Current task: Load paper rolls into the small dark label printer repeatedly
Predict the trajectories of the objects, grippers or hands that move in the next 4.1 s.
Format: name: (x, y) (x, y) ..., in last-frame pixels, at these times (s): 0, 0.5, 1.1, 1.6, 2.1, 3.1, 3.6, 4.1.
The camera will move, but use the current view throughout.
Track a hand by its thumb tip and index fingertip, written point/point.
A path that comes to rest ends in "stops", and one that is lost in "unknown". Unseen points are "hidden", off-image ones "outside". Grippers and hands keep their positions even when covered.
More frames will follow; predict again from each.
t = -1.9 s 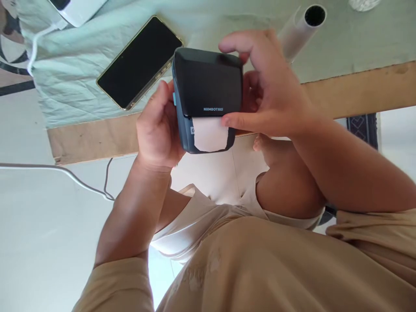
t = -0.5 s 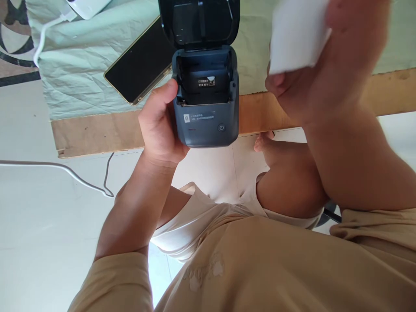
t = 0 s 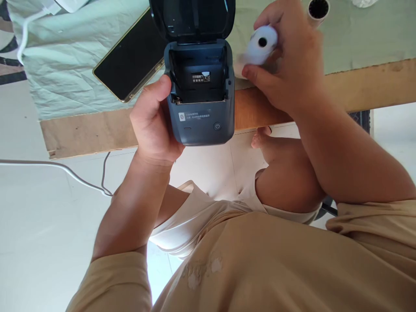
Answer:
dark label printer: (200, 91) (201, 93) (202, 93) (210, 92) (209, 97) (209, 93) (208, 95) (212, 99)
white paper roll with wide black core: (315, 13) (295, 30) (300, 36) (262, 48) (208, 65) (215, 102) (216, 129) (215, 136)
left hand: (166, 68)/(193, 69) (159, 57)/(194, 69) (166, 63)/(197, 70) (187, 68)/(201, 71) (186, 74)/(198, 72) (208, 123)/(191, 55) unknown
right hand: (244, 77)/(249, 38) (285, 42)/outside (304, 23)/(291, 6) unknown

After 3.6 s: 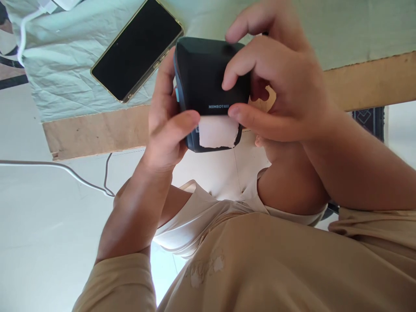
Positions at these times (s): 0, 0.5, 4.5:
dark label printer: (209, 94) (214, 98) (228, 120)
white paper roll with wide black core: (218, 131) (217, 138) (234, 120)
right hand: (231, 109)/(220, 88) (227, 124)/(208, 56) unknown

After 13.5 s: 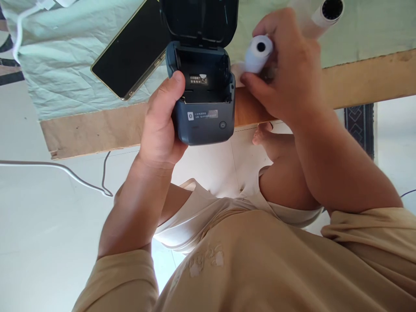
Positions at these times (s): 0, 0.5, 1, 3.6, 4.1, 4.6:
white paper roll with wide black core: (320, 17) (304, 26) (303, 26) hidden (224, 73) (224, 91)
left hand: (177, 58)/(205, 75) (162, 54)/(208, 76) (167, 59)/(210, 74) unknown
right hand: (248, 82)/(249, 42) (294, 45)/(308, 1) (310, 21)/outside unknown

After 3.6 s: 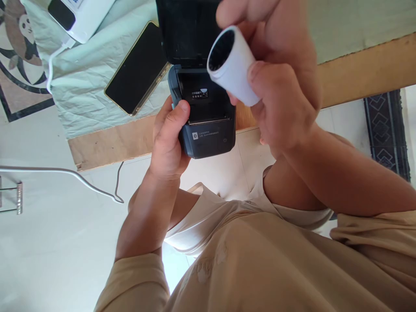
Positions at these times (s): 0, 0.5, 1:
white paper roll with wide black core: hidden (211, 90) (208, 111)

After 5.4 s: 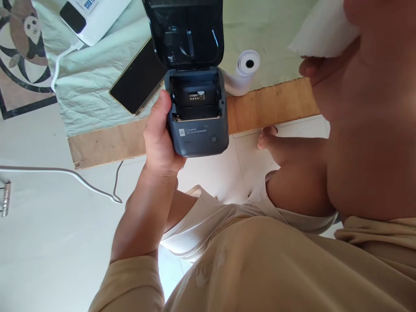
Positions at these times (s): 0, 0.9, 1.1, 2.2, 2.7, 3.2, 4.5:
dark label printer: (196, 107) (199, 107) (196, 108) (199, 109) (207, 111) (204, 112) (211, 116)
white paper roll with narrow core: (244, 70) (238, 73) (249, 53) (258, 74) (213, 84) (207, 109) (214, 149)
white paper roll with wide black core: (325, 30) (306, 46) stops
left hand: (153, 83)/(200, 84) (158, 83)/(199, 86) (159, 85)/(197, 85) (164, 84)/(204, 87) (179, 88)/(201, 91) (182, 94)/(196, 92) (186, 132)/(190, 83)
right hand: outside (241, 88)/(221, 65) (253, 72)/(252, 22) (246, 71)/(239, 62) (221, 96)/(204, 73) (220, 112)/(216, 119) (215, 132)/(206, 78)

